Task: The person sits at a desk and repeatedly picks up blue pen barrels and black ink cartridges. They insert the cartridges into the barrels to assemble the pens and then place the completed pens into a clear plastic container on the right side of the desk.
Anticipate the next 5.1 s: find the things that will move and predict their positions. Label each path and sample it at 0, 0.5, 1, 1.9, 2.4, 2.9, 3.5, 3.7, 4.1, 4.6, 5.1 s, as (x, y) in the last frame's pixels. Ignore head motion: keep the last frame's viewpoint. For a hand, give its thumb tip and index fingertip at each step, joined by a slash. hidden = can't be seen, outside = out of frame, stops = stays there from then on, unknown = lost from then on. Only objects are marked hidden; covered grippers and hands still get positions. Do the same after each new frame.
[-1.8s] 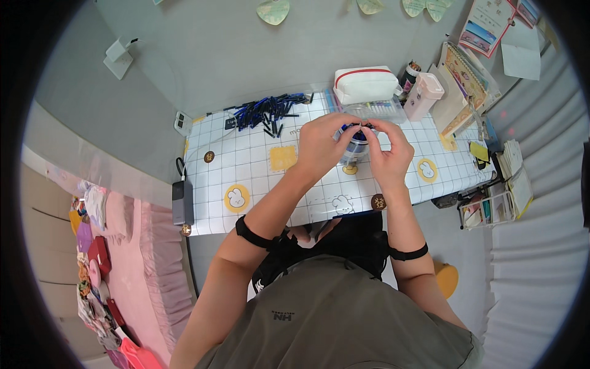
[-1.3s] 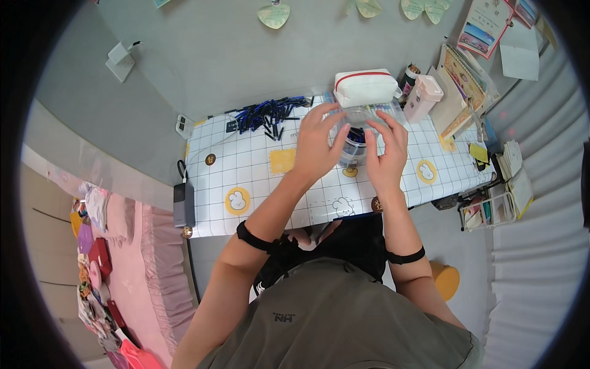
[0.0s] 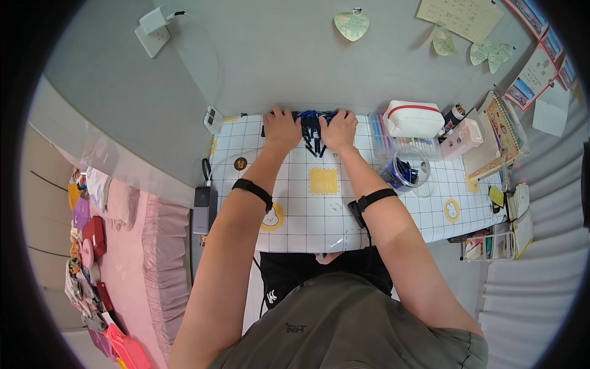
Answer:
pile of blue and black ink cartridges: (310, 125) (315, 124) (312, 125) (312, 128) (314, 134) (318, 139) (313, 143) (314, 144) (313, 151) (310, 162) (312, 169)
left hand: (297, 120)/(283, 115) (308, 125)/(297, 114) (301, 121)/(290, 115) (306, 124)/(303, 111) (309, 128)/(309, 120) (311, 137)/(313, 128) (302, 143)/(295, 125) (305, 144)/(299, 126) (305, 149)/(302, 135) (291, 170)/(284, 152) (291, 204)/(285, 179)
right hand: (320, 118)/(340, 111) (316, 121)/(330, 114) (314, 122)/(327, 115) (312, 125)/(317, 112) (314, 129)/(316, 120) (337, 119)/(348, 116) (320, 127)/(323, 118) (319, 130)/(321, 122) (313, 143)/(317, 131) (315, 181)/(332, 149) (324, 210)/(328, 186)

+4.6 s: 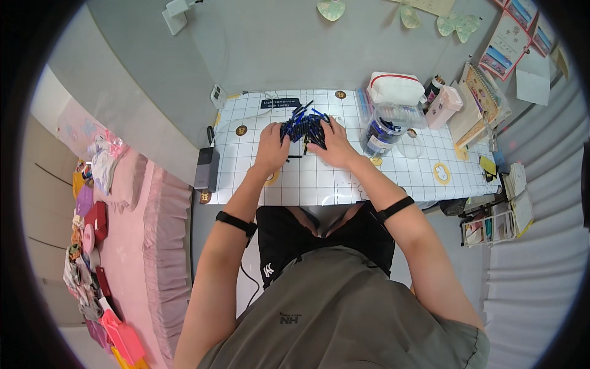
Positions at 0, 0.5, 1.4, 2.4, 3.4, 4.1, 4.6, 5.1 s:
small bunch of blue-black ink cartridges: hidden hidden (293, 161) (294, 157) (292, 168) (295, 169) (315, 179) (331, 188)
dark blue ink cartridge: hidden (312, 155) (313, 152) (333, 165) (298, 165) hidden hidden hidden
black ink cartridge: hidden hidden hidden hidden hidden (307, 156) (309, 151) (347, 162)
left hand: (287, 138)/(280, 123) (287, 167)/(281, 143) (278, 168)/(278, 151) (296, 159)/(286, 161) (294, 172)/(290, 169) (292, 177)/(288, 175) (306, 180)/(309, 176) (324, 187)/(330, 185)
right hand: (309, 147)/(324, 120) (317, 171)/(320, 148) (317, 156)/(321, 151) (333, 163)/(333, 156) (305, 169)/(301, 162) (305, 160)/(305, 155) (311, 155)/(309, 151) (342, 163)/(342, 157)

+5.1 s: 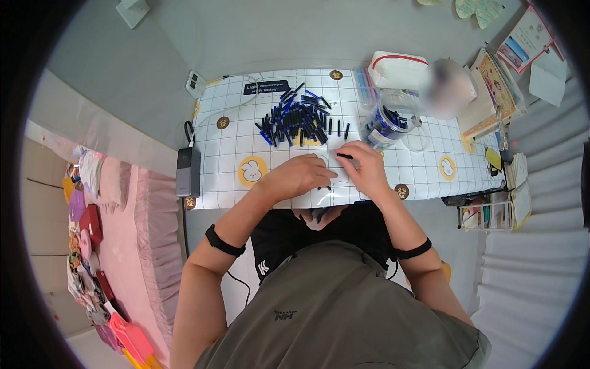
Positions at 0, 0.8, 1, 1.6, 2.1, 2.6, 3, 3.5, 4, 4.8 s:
small bunch of blue-black ink cartridges: (326, 186) (306, 175) (307, 174) (305, 165) (312, 141) (313, 150) (314, 150) (313, 151) (314, 153) (410, 113)
black ink cartridge: (345, 156) (342, 136) (345, 146) (343, 151) (317, 138) (317, 149) (317, 150) (316, 150) (317, 153) hidden
left hand: (318, 185)/(325, 182) (292, 178)/(304, 171) (297, 175)/(304, 170) (299, 169)/(303, 161) (312, 150)/(308, 141) (312, 158)/(310, 149) (311, 157)/(311, 148) (310, 157)/(310, 145) (311, 158)/(311, 149) (400, 116)/(408, 108)
right hand: (339, 157)/(338, 150) (347, 142)/(344, 134) (350, 150)/(344, 141) (350, 154)/(345, 148) (319, 144)/(318, 136) (319, 153)/(319, 146) (319, 154)/(319, 144) (318, 156)/(316, 144) (316, 157)/(318, 147) (406, 118)/(410, 109)

